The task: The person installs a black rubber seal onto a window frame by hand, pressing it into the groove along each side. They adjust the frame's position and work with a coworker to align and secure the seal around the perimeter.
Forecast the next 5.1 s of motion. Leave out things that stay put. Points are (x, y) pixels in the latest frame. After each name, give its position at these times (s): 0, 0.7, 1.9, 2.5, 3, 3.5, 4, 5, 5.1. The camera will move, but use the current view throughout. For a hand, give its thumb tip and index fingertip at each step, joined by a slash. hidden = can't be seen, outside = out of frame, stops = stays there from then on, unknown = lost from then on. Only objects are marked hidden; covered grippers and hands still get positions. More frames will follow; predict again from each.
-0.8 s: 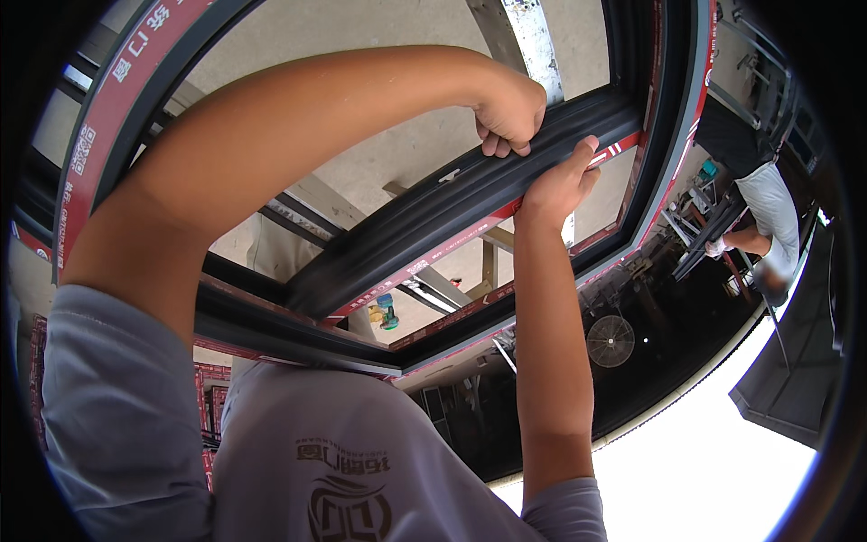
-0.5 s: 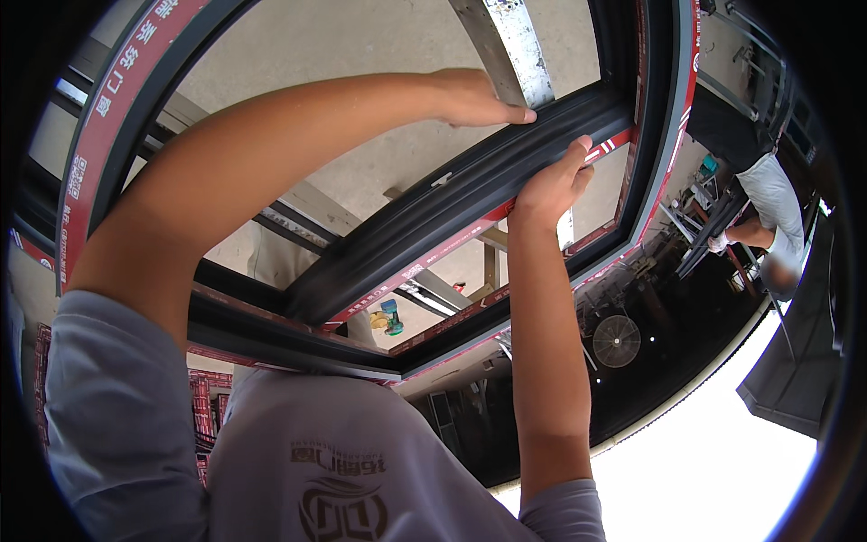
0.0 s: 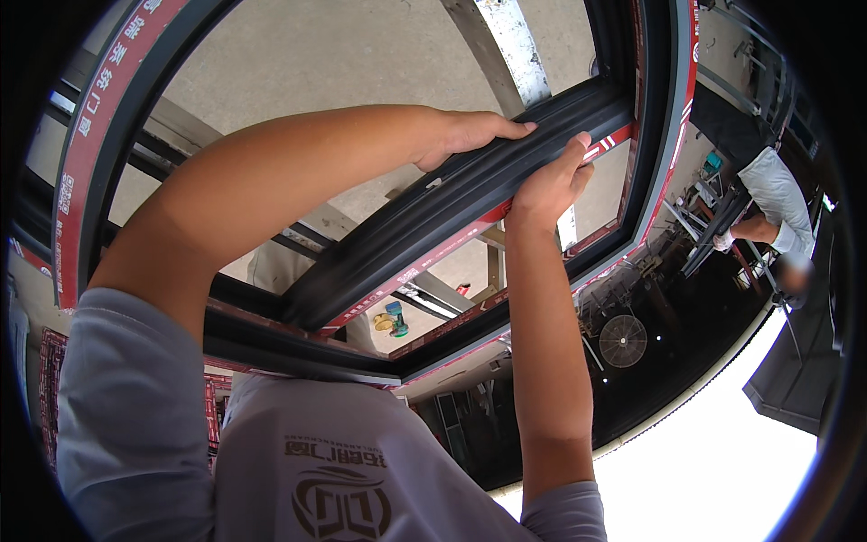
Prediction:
left hand: (542, 131)/(524, 167) (534, 134)/(526, 168) (517, 141)/(505, 182) (508, 138)/(493, 187) (501, 145)/(482, 187) (487, 150)/(467, 196) (532, 138)/(508, 152) (476, 200)/(479, 128) (365, 116)/outside
right hand: (592, 138)/(562, 143) (590, 138)/(564, 145) (582, 135)/(561, 142) (585, 128)/(561, 143) (581, 130)/(558, 145) (576, 128)/(555, 146) (578, 131)/(557, 144) (550, 129)/(567, 140) (505, 185)/(565, 187)

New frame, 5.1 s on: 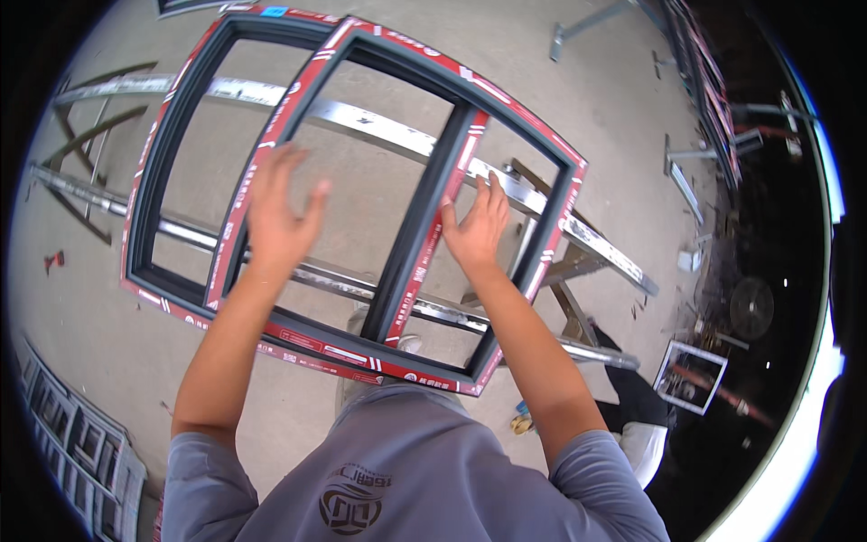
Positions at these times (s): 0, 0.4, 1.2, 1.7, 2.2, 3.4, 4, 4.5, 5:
smaller window sash with red tape and handle: (396, 206) (405, 210) (565, 272) (556, 271) (547, 275) (541, 296) stops
larger window frame with red tape and blue sticker: (291, 183) (291, 183) (291, 183) (291, 183) (291, 183) (270, 182) (284, 169) (287, 179) (236, 184)
left hand: (321, 186)/(301, 156) (252, 172)/(248, 131) (491, 250)/(483, 205) (487, 260)/(479, 224) (482, 276)/(475, 246) (142, 344)/(125, 329) (108, 276)/(103, 259) (166, 136)/(187, 152) (122, 107)/(159, 141)
right hand: (449, 203)/(484, 178) (498, 266)/(525, 262) (611, 307)/(614, 295) (597, 306)/(600, 293) (600, 303)/(603, 295) (310, 343)/(321, 314) (222, 322)/(220, 289) (173, 305)/(180, 285) (142, 333)/(151, 323)

